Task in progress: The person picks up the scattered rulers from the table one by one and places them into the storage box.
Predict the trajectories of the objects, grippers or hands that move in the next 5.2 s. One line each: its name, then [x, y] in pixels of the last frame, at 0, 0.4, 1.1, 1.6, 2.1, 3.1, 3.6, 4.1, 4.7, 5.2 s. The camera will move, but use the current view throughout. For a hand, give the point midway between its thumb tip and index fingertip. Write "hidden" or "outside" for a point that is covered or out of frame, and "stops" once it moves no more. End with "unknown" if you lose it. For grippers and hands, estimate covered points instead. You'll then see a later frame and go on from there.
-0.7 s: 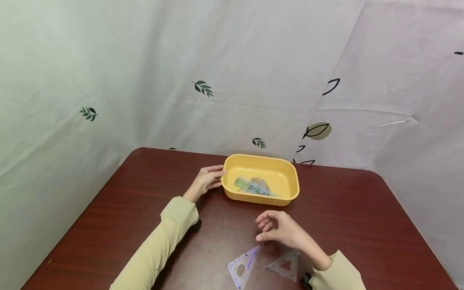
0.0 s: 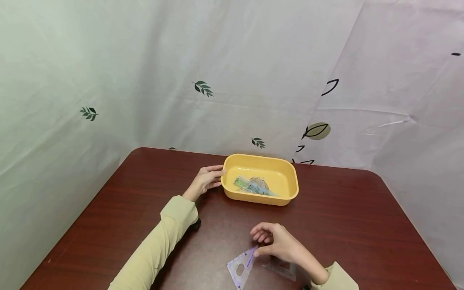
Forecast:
purple transparent set square: [242, 266] [242, 266] [241, 267] [241, 267] [241, 267] [241, 266] [242, 264] [243, 260] [251, 228] [261, 202]
right hand: [249, 248] [242, 260] [236, 273] [237, 273] [238, 274] [243, 273] [241, 270] [241, 257] [251, 224] [263, 199]

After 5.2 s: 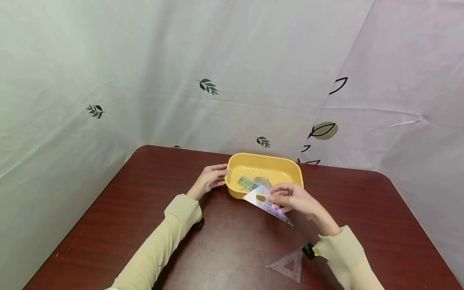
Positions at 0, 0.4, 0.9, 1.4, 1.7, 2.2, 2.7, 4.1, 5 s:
purple transparent set square: [265, 202] [269, 194] [268, 187] [266, 180] [264, 180] [263, 185] [263, 189] stops
right hand: [267, 199] [270, 191] [267, 183] [266, 176] [265, 178] [264, 184] [265, 187] [265, 185] [266, 220]

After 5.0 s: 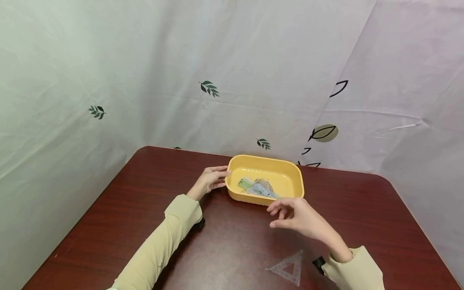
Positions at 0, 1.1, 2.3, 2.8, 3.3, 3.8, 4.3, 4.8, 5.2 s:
clear triangular set square: [289, 268] [289, 268] [288, 268] [287, 268] [287, 258] [282, 234] [281, 204] [277, 186] [270, 182]
right hand: [266, 222] [287, 270] [289, 279] [287, 277] [286, 256] [282, 232] [279, 201] [276, 182] [272, 178]

